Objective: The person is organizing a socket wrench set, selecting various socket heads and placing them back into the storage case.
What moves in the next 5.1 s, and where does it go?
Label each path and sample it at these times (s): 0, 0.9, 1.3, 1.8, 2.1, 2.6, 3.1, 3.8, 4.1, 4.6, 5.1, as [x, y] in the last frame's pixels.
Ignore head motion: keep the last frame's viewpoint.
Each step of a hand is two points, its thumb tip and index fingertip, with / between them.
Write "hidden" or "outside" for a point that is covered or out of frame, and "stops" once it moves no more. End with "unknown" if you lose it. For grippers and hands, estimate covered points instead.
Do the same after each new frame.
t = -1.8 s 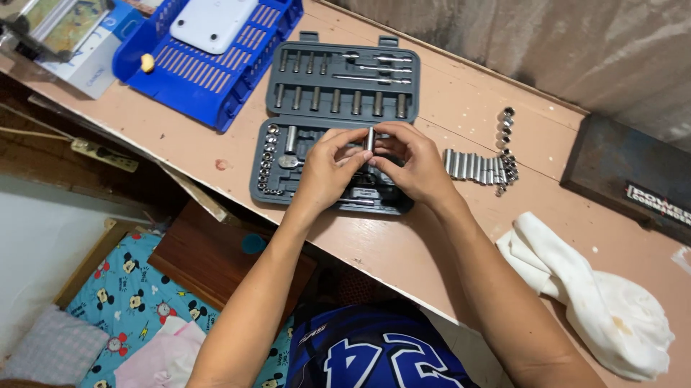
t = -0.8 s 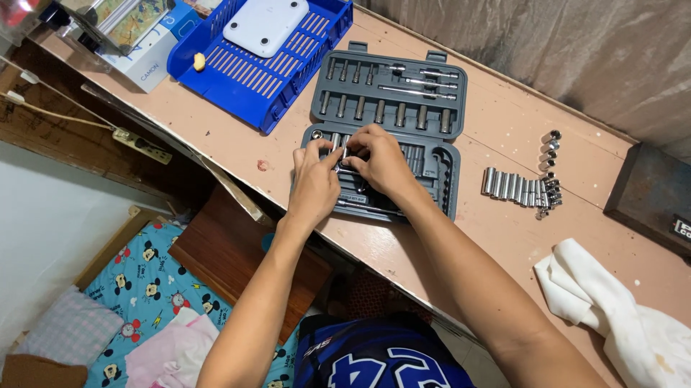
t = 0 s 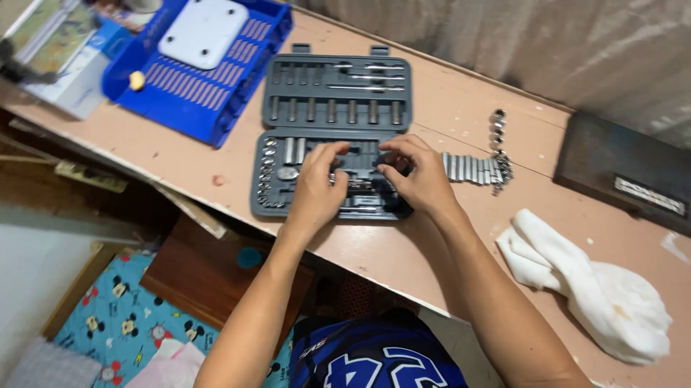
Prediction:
deep chrome socket: [445, 165] [452, 170] [453, 160] [431, 165] [402, 167] [340, 165] [306, 149] stops
left hand: [338, 171]/[344, 144] [452, 186]/[460, 156] [459, 183]/[467, 142] [451, 182]/[458, 159] [414, 163]/[420, 153] [339, 157]/[344, 158] [293, 162]/[297, 146] [345, 166]/[349, 140] [425, 182]/[429, 149] [466, 191]/[476, 153] [465, 192]/[477, 149]
right hand: [381, 169]/[381, 150] [469, 190]/[476, 165] [464, 175]/[457, 163] [442, 183]/[440, 168] [417, 190]/[417, 186] [349, 182]/[346, 148] [307, 168]/[305, 137] [373, 167]/[368, 139] [439, 182]/[441, 155] [489, 194]/[495, 166] [470, 178]/[470, 161]

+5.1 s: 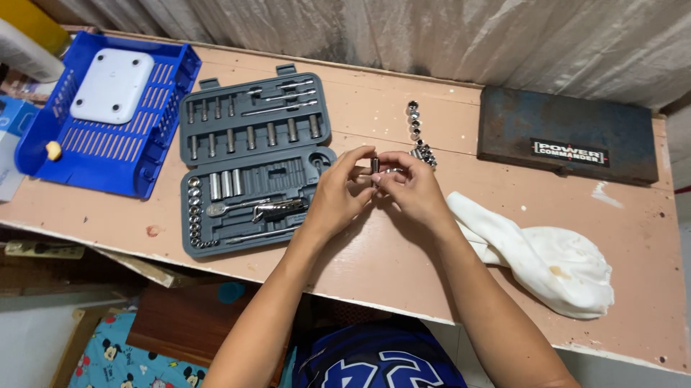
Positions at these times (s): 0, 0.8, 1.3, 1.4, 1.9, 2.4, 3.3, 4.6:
deep chrome socket: [375, 165] [337, 175] [328, 165] [326, 164] [282, 182] [246, 178] stops
left hand: [373, 191]/[371, 149] [325, 167]/[336, 164] [320, 169]/[325, 157] [316, 170]/[320, 155] [266, 186]/[266, 178] [217, 204]/[223, 192] [281, 198]/[280, 179] [406, 184]/[403, 145]
right hand: [377, 176]/[376, 159] [338, 186]/[333, 173] [331, 182]/[331, 175] [327, 182]/[328, 177] [277, 203]/[263, 173] [234, 201]/[224, 169] [305, 187]/[299, 163] [409, 178]/[404, 171]

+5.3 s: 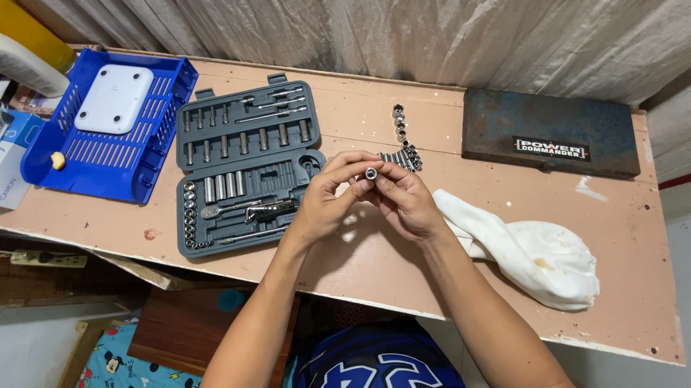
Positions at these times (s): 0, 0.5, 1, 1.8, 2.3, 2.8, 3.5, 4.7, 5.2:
deep chrome socket: [370, 174] [351, 170] [342, 173] [279, 189] [238, 184] stops
deep chrome socket: [384, 160] [384, 160] [384, 160] [384, 160] [384, 160] [384, 160] [384, 160] [330, 175] [299, 194]
left hand: [370, 186]/[381, 165] [345, 168]/[349, 153] [325, 168]/[336, 157] [264, 187]/[265, 180] [203, 211]/[211, 194] [219, 193]/[224, 178] [378, 186]/[375, 148] [321, 185]/[325, 164] [279, 187]/[278, 175]
right hand: [379, 177]/[366, 169] [368, 179]/[367, 184] [350, 183]/[348, 188] [274, 206]/[261, 178] [229, 203]/[222, 171] [257, 183]/[251, 159] [385, 196]/[385, 185] [336, 190]/[332, 186] [298, 199]/[294, 196]

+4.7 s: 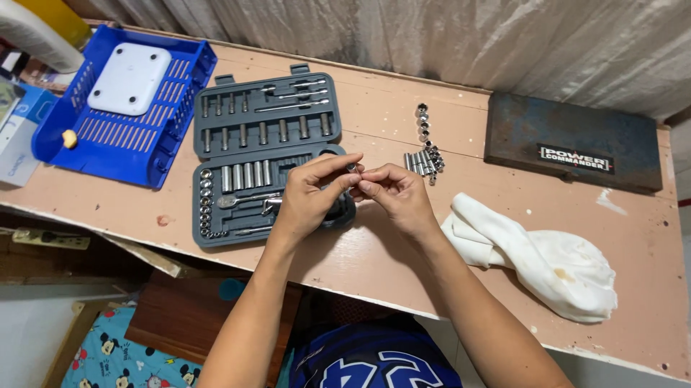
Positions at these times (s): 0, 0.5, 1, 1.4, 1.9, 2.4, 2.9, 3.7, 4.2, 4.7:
deep chrome socket: [354, 169] [321, 186] [290, 187] [273, 170] stops
slim deep chrome socket: [408, 163] [408, 163] [408, 163] [408, 163] [408, 163] [408, 163] [408, 170] [382, 172] [338, 171] [325, 186]
slim deep chrome socket: [415, 164] [415, 164] [415, 164] [415, 164] [415, 164] [415, 164] [415, 164] [386, 171] [376, 163] hidden
left hand: [354, 178]/[359, 157] [309, 178]/[309, 166] [277, 180]/[277, 173] [240, 191]/[247, 175] [248, 195]/[254, 177] [374, 185]/[376, 163] [419, 185]/[422, 149] [388, 194]/[378, 154] [338, 180]/[340, 158] [319, 184]/[318, 171]
right hand: [366, 184]/[361, 180] [326, 191]/[321, 188] [286, 203]/[273, 176] [267, 186]/[259, 155] [275, 183]/[267, 150] [381, 183]/[380, 167] [441, 197]/[440, 186] [391, 187]/[387, 175] [368, 179]/[362, 169] [331, 205]/[337, 199]

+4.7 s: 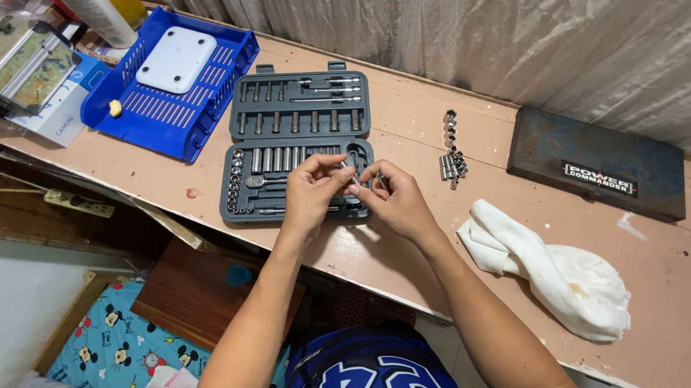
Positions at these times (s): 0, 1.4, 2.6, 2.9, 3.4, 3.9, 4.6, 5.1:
slim deep chrome socket: [349, 175] [310, 154] hidden hidden hidden [306, 153] stops
slim deep chrome socket: hidden hidden [336, 149] [333, 152] [321, 152] [311, 156] stops
left hand: [347, 169]/[347, 157] [281, 150]/[281, 148] [325, 161]/[324, 145] [321, 158]/[322, 144] [313, 157]/[317, 152] [282, 156]/[281, 156] [344, 158]/[345, 150] [443, 185]/[441, 147]
right hand: [356, 190]/[362, 186] [305, 164]/[303, 137] [337, 148]/[332, 134] [330, 153]/[324, 140] [320, 165]/[312, 129] [306, 170]/[304, 137] [371, 168]/[372, 142] [471, 170]/[475, 152]

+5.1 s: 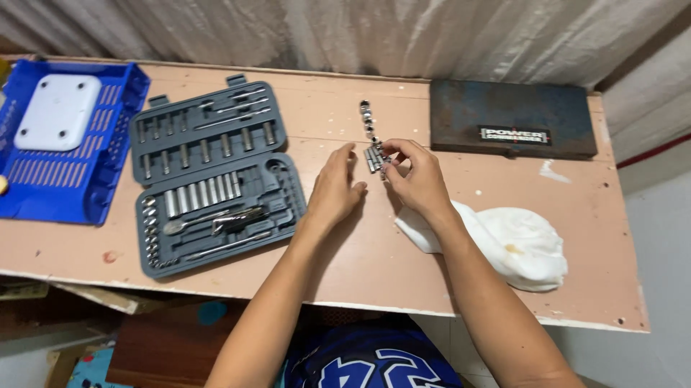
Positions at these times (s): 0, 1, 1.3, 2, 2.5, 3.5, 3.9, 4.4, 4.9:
slim deep chrome socket: [369, 161] [327, 166] [300, 178] [262, 185] [254, 194] [242, 183] [220, 185] [216, 192] [216, 192]
left hand: [366, 185]/[354, 148] [334, 185]/[318, 150] [296, 192]/[290, 175] [250, 194]/[248, 178] [243, 190]/[243, 181] [210, 198]/[209, 189] [196, 203]/[196, 191] [192, 232]/[188, 221] [203, 246]/[199, 235]
right hand: [385, 166]/[383, 147] [338, 179]/[333, 167] [306, 193]/[301, 183] [267, 205]/[263, 183] [254, 214]/[241, 179] [248, 199]/[243, 168] [233, 201]/[222, 169] [242, 224]/[242, 210] [243, 226]/[241, 220]

